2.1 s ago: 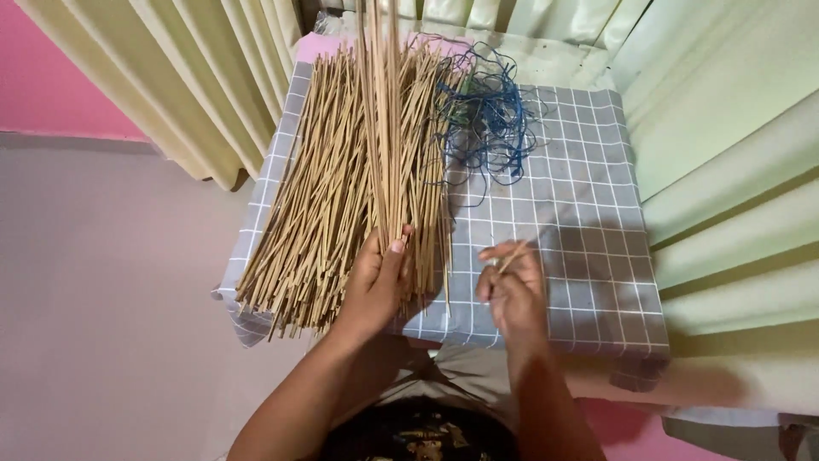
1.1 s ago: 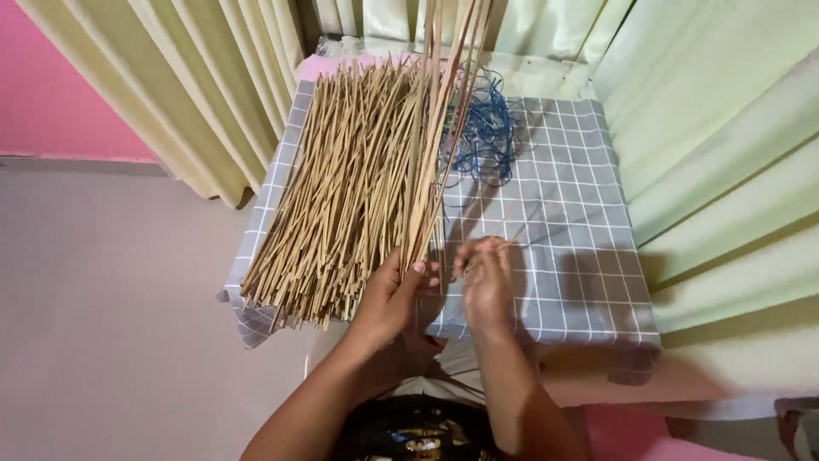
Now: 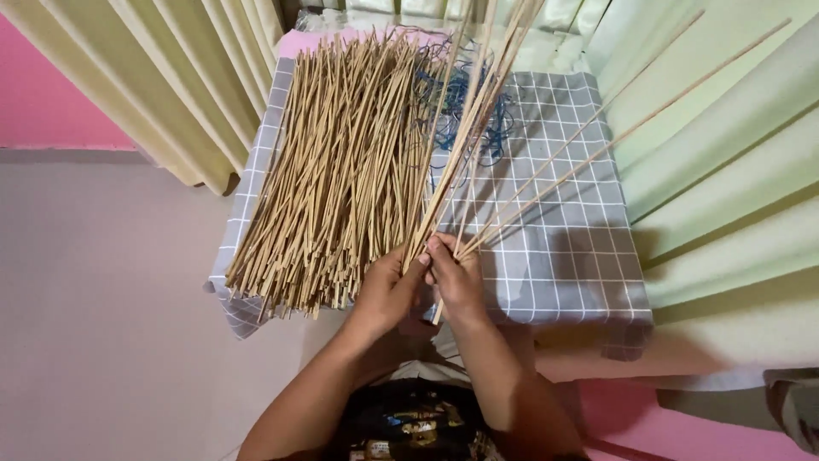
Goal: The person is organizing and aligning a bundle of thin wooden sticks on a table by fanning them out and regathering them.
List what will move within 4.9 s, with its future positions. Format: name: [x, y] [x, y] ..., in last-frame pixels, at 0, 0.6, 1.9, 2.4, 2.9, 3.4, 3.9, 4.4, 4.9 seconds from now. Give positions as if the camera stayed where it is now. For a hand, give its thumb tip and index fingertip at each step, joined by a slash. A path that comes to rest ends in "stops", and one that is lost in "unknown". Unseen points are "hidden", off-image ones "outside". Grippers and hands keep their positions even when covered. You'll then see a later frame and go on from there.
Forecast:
bundle of thin wooden sticks: [463, 160] [467, 164] [463, 169] [484, 167] [490, 172] [495, 168] [493, 172] [498, 181] [508, 185]
left hand: [422, 262]/[426, 279] [430, 263]/[432, 259] [411, 258]/[417, 279] [421, 264]/[431, 282] [412, 258]/[423, 281] [418, 269]/[423, 296] [422, 269]/[411, 299] [410, 254]/[415, 287] [422, 265]/[417, 294]
right hand: [433, 239]/[429, 239] [428, 238]/[424, 238] [488, 222]/[468, 238] [438, 234]/[432, 236] [468, 228]/[456, 235] [450, 233]/[445, 230] [434, 237]/[433, 236] [455, 229]/[449, 228] [468, 225]/[451, 232]

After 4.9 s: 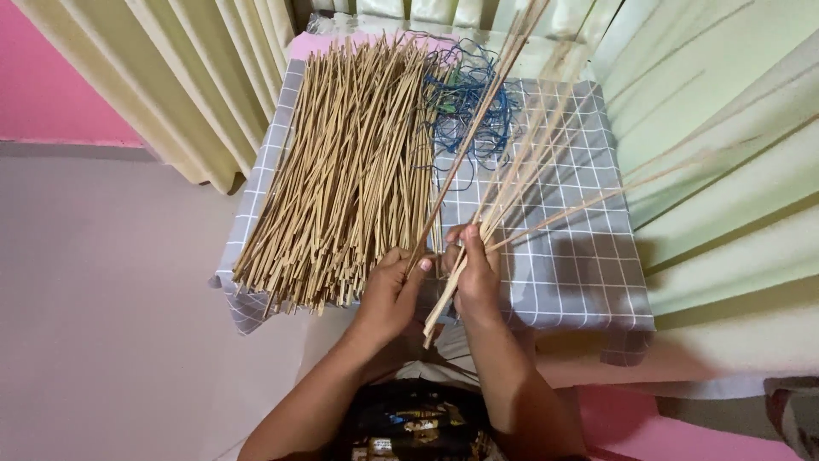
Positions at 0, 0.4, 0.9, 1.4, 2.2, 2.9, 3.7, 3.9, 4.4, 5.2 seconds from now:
bundle of thin wooden sticks: [514, 186] [512, 178] [513, 180] [536, 175] [689, 168] [612, 122] [601, 126] [600, 124] [605, 124] [599, 128]
small bunch of thin wooden sticks: hidden hidden hidden hidden hidden [272, 186] [273, 170] [271, 156] [218, 126] [234, 155]
left hand: [429, 262]/[423, 291] [427, 266]/[421, 305] [422, 263]/[414, 300] [421, 267]/[418, 300] [262, 182]/[266, 178] [287, 192]/[281, 205] [285, 188]/[279, 200] [277, 182]/[274, 196] [225, 149]/[230, 162] [236, 227]/[238, 226]
right hand: [474, 225]/[457, 231] [451, 231]/[447, 228] [464, 230]/[454, 240] [473, 225]/[461, 236] [632, 172]/[610, 193] [543, 211]/[531, 229] stops

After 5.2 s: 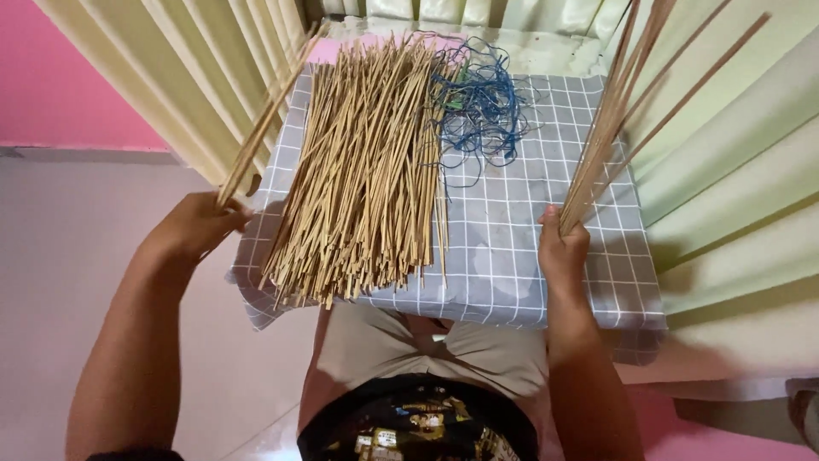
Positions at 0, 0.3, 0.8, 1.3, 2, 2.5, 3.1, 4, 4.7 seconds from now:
bundle of thin wooden sticks: [608, 122] [604, 125] [543, 144] [546, 145] [533, 135] [544, 138] [545, 144] [539, 137] [537, 147]
small bunch of thin wooden sticks: [250, 154] [156, 174] [432, 174] [431, 175] [422, 188] [440, 185] [440, 184] [439, 184] [445, 179]
left hand: [251, 223]/[253, 222] [182, 238]/[181, 260] [438, 244]/[445, 244] [423, 225]/[434, 237] [424, 225]/[435, 232] [429, 236]/[434, 249] [431, 240]/[435, 252] [428, 239]/[435, 255] [425, 241]/[430, 265]
right hand: [552, 210]/[538, 226] [554, 206]/[542, 221] [440, 213]/[430, 214] [465, 211]/[452, 221] [444, 214]/[437, 219] [447, 210]/[444, 212] [456, 210]/[450, 221] [456, 211]/[456, 218] [458, 203]/[452, 217]

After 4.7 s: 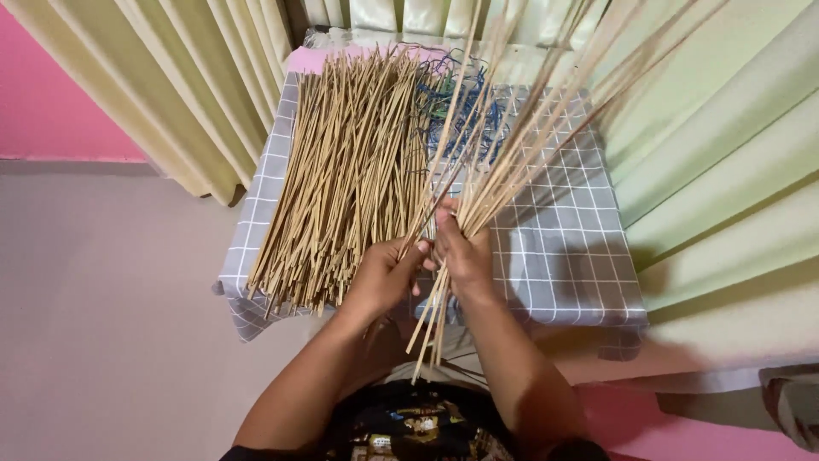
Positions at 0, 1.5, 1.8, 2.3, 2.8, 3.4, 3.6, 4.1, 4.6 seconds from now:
bundle of thin wooden sticks: [522, 154] [527, 154] [533, 155] [526, 156] [549, 169] [648, 156] [598, 129] [582, 139] [611, 142]
small bunch of thin wooden sticks: [435, 186] [450, 180] [440, 187] [460, 201] hidden hidden hidden hidden hidden
left hand: [417, 246]/[423, 269] [431, 245]/[414, 285] [419, 243]/[409, 283] [430, 257]/[411, 294] [467, 291]/[447, 279] [251, 183]/[258, 183] [269, 186]/[266, 184] [291, 198]/[286, 204] [284, 198]/[272, 201]
right hand: [448, 208]/[443, 222] [444, 210]/[441, 211] [453, 206]/[446, 209] [450, 209]/[443, 223] [463, 207]/[459, 232] [578, 173]/[567, 180] [523, 195]/[521, 207] [515, 206]/[514, 216] [530, 201]/[526, 211]

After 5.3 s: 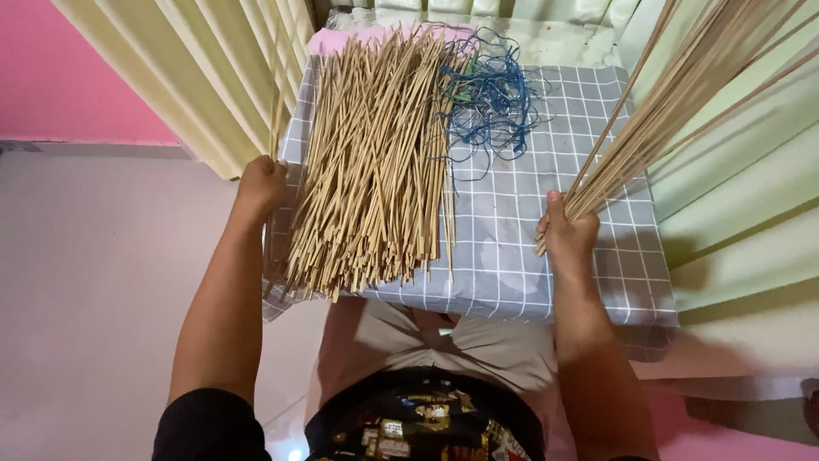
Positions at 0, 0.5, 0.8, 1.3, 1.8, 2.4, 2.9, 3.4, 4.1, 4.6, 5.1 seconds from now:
bundle of thin wooden sticks: [646, 128] [638, 118] [556, 136] [546, 131] [564, 132] [569, 129] [580, 131] [574, 127] [569, 128] [673, 135] [686, 123]
small bunch of thin wooden sticks: [274, 147] [282, 145] [433, 171] [432, 165] [452, 167] [441, 163] [434, 163] [441, 156] [479, 164] hidden hidden
left hand: [287, 166]/[284, 180] [287, 156]/[306, 169] [416, 217]/[425, 241] [422, 219]/[433, 240] [441, 230]/[445, 249] [434, 230]/[431, 257] [426, 226]/[421, 261] [433, 231]/[428, 264] [428, 243]/[430, 266] [405, 274]/[410, 247] [296, 172]/[289, 171]
right hand: [554, 193]/[548, 204] [553, 183]/[546, 193] [454, 202]/[449, 196] [466, 201]/[457, 206] [452, 208]/[452, 210] [460, 195]/[459, 191] [480, 195]/[473, 191] [471, 195]/[466, 207] [472, 201]/[472, 200] [585, 168]/[583, 183] [578, 159]/[583, 166]

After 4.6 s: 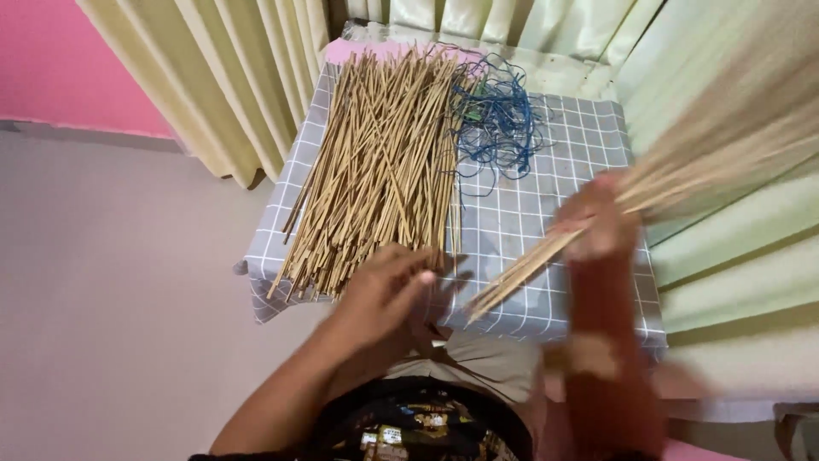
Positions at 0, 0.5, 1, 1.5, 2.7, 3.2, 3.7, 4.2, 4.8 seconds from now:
bundle of thin wooden sticks: [678, 166] [688, 157] [660, 143] [666, 147] [653, 160] stops
small bunch of thin wooden sticks: hidden hidden hidden hidden [322, 163] [314, 160] [312, 148] [318, 125] [325, 106]
left hand: [426, 279]/[430, 253] [313, 174]/[305, 173] [325, 171]/[317, 181] [318, 174]/[313, 181] [347, 160]/[332, 171] [322, 156]/[317, 166] [317, 153]/[311, 157] [332, 122]/[322, 145] [360, 95]/[334, 123]
right hand: [594, 191]/[592, 204] [586, 182]/[591, 189] [552, 206]/[553, 211] [556, 206]/[557, 211] stops

